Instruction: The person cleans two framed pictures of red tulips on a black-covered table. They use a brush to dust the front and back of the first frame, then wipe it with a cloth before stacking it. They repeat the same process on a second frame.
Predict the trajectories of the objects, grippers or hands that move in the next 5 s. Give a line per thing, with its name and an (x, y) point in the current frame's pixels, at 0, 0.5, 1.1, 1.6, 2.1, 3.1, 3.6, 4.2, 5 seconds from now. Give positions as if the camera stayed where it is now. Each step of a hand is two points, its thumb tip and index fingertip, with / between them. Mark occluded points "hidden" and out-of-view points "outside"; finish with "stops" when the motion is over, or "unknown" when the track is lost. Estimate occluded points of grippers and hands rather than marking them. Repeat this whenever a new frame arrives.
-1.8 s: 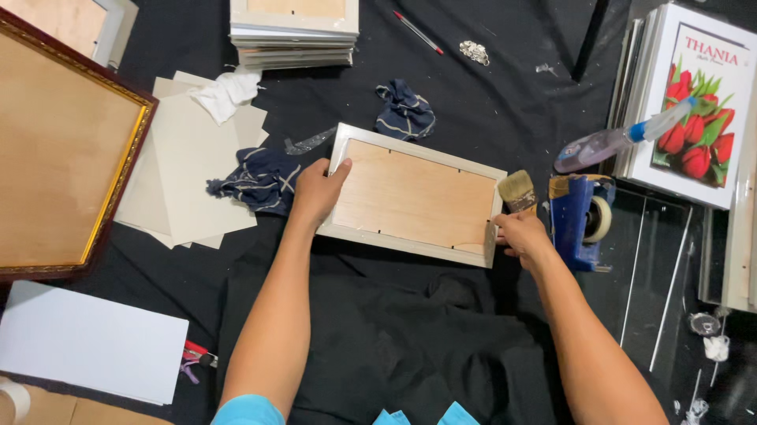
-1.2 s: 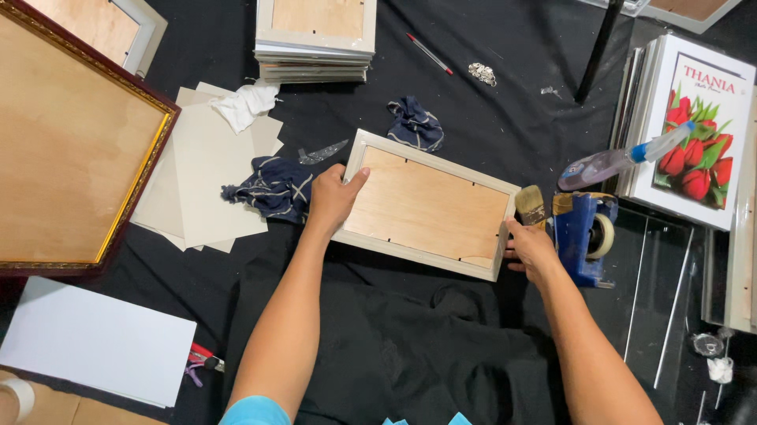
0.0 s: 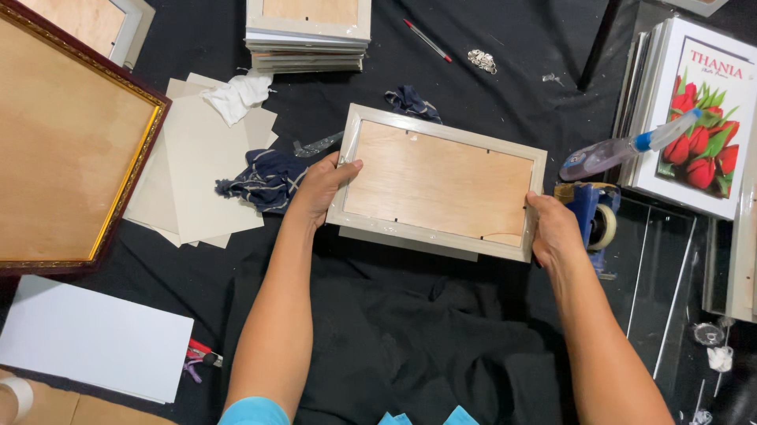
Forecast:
black picture frame with red tulip print and wooden back: (438, 183) (429, 196) (430, 198) (415, 215) (411, 214) (417, 212) (428, 195) (417, 192) (426, 178)
left hand: (365, 163)/(361, 158) (353, 176)/(347, 181) (347, 196)/(328, 160) (348, 189)/(333, 194) (349, 181)/(333, 192) (368, 178)/(335, 188) (358, 171)/(363, 166) (313, 155)/(349, 142) (348, 168)/(379, 178)
right hand: (527, 192)/(531, 196) (515, 198)/(520, 200) (520, 220)/(531, 190) (491, 227)/(496, 221) (478, 224)/(490, 221) (484, 219)/(490, 212) (509, 207)/(514, 191) (505, 203)/(508, 185) (518, 193)/(521, 175)

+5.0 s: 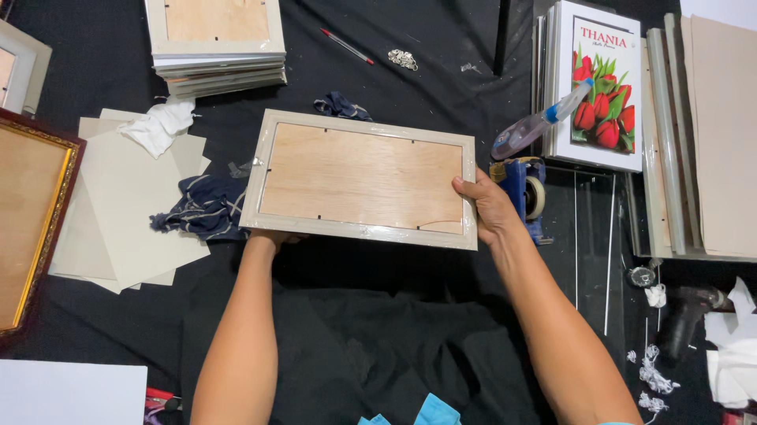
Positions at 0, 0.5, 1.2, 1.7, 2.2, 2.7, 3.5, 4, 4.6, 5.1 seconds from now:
black picture frame with red tulip print and wooden back: (363, 179) (359, 171) (363, 171) (370, 182) (379, 181) (371, 178) (365, 210) (361, 208) stops
wooden paintbrush with red-tipped handle: (474, 186) (474, 186) (474, 186) (474, 186) (474, 186) (474, 186) (474, 186) (474, 186) (475, 208) (486, 181)
left hand: (285, 181)/(320, 186) (321, 221)/(334, 237) (228, 141)/(282, 141) (250, 183)/(275, 156) (285, 182)/(283, 157) (291, 171)/(271, 204) (303, 193)/(277, 218) (296, 191)/(259, 197) (309, 217)/(266, 205) (337, 228)/(296, 171)
right hand: (448, 179)/(450, 163) (453, 176)/(452, 158) (455, 171)/(455, 153) (459, 183)/(454, 161) (483, 174)/(461, 169) (494, 150)/(446, 178) (428, 203)/(452, 217) (420, 212)/(449, 209) (480, 226)/(489, 221) (513, 171)/(509, 163)

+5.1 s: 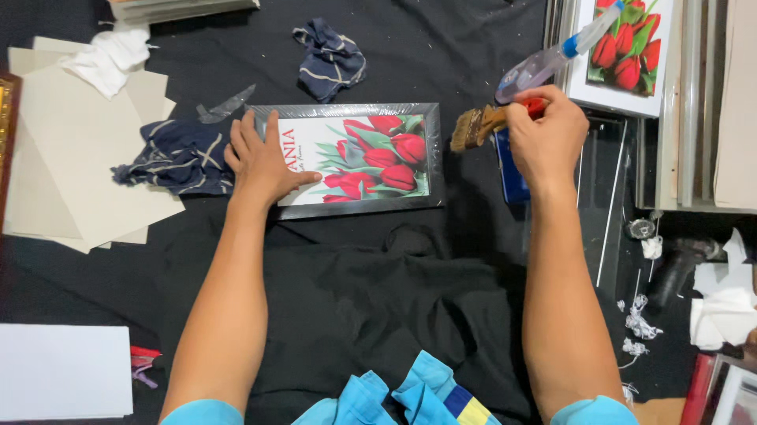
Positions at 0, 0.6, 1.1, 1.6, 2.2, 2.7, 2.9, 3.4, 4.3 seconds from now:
wooden paintbrush with red-tipped handle: (494, 120) (497, 119) (509, 118) (450, 154) (476, 119) (384, 156) (445, 105) (261, 117) (362, 177)
left hand: (320, 179)/(271, 114) (421, 211)/(445, 193) (427, 228)/(422, 217) (350, 213)/(341, 180) (349, 214)/(339, 185) (357, 212)/(338, 183) (360, 216)/(336, 180) (346, 202)/(339, 181) (309, 159)/(305, 142)
right hand: (520, 113)/(516, 103) (502, 109)/(498, 113) (511, 107)/(513, 129) (449, 146)/(445, 145) (487, 115)/(481, 115) (399, 154)/(394, 144) (453, 103)/(456, 94) (281, 116)/(272, 110) (390, 166)/(381, 172)

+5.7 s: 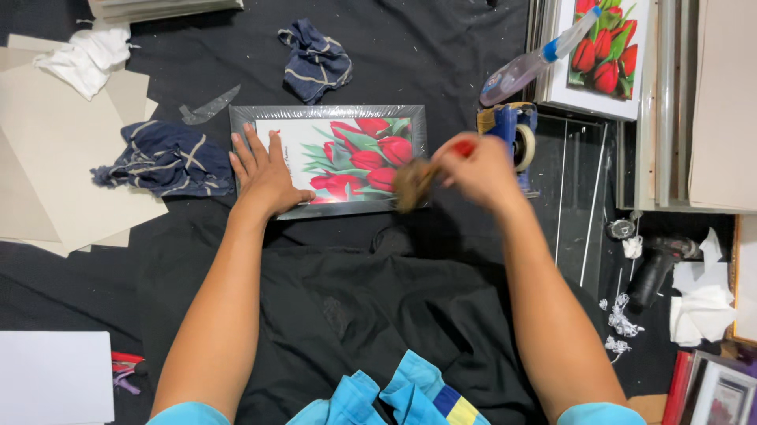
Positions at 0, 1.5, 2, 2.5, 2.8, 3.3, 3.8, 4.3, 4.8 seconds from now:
wooden paintbrush with red-tipped handle: (431, 172) (259, 148) (417, 175) (467, 102) (452, 124) (461, 141) stops
small navy cloth with white stripes: (316, 60) (316, 60) (316, 60) (316, 60) (316, 60) (316, 60) (337, 63) (399, 151) (421, 179)
left hand: (313, 199)/(270, 134) (340, 195)/(333, 184) (348, 203)/(348, 198) (334, 168)/(318, 177) (319, 156)/(305, 132) (322, 131)/(316, 99) (330, 57)/(325, 49) (381, 202)/(365, 161) (367, 234)/(361, 188)
right hand: (443, 163)/(434, 160) (251, 161)/(249, 153) (422, 173)/(420, 164) (454, 115)/(450, 108) (434, 169)/(437, 140) (420, 150)/(418, 133) (426, 139)/(418, 118) (408, 164)/(404, 158) (388, 207)/(419, 184)

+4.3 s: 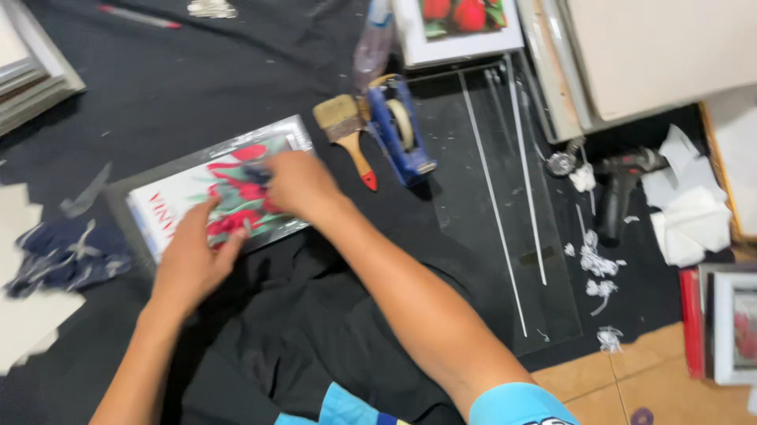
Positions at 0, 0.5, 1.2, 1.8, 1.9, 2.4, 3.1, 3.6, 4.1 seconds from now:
small navy cloth with white stripes: (260, 175) (302, 193) (112, 203) (101, 233) (104, 224) (271, 181) (175, 252) (293, 217) (219, 159)
left hand: (243, 235)/(216, 199) (276, 262)/(258, 218) (282, 271)/(266, 228) (278, 258)/(263, 217) (272, 267)/(258, 224) (277, 276)/(250, 219) (218, 224)/(215, 212) (213, 234)/(212, 214) (193, 223)/(206, 213)
right hand: (271, 185)/(272, 179) (275, 232)/(307, 197) (126, 267)/(125, 211) (124, 292)/(101, 256) (113, 269)/(109, 228) (250, 217)/(277, 186) (200, 303)/(212, 273) (260, 245)/(300, 210) (194, 191)/(224, 158)

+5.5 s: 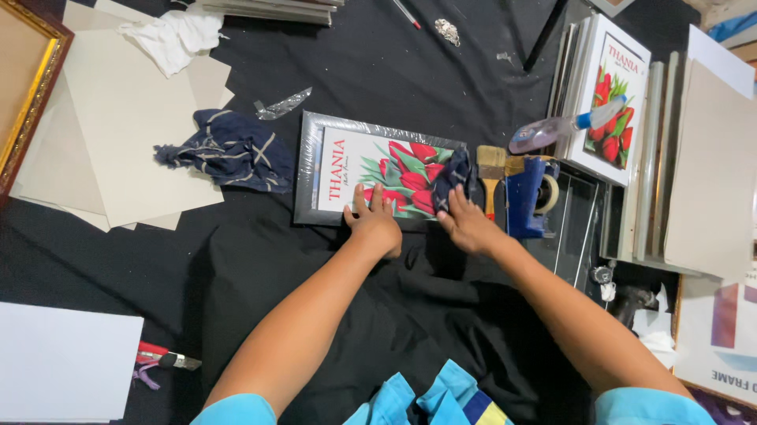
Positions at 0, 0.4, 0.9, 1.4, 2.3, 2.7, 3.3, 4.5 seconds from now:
black picture frame with red tulip print and wooden back: (381, 172) (381, 172) (381, 172) (381, 172) (391, 174) (402, 169) (429, 163) (396, 105)
small navy cloth with white stripes: (457, 179) (403, 221) (325, 143) (382, 244) (482, 256) stops
left hand: (381, 225)/(390, 199) (412, 206)/(388, 171) (416, 206)/(382, 187) (414, 216)/(382, 186) (339, 153)/(293, 149) (360, 137)/(317, 145) (365, 124)/(343, 134) (285, 74)/(342, 64)
right hand: (437, 213)/(450, 193) (356, 257)/(358, 224) (288, 190)/(299, 153) (392, 253)/(381, 244) (448, 192)/(459, 187) (462, 181)/(465, 190) (506, 163)/(499, 160) (466, 191)/(447, 181)

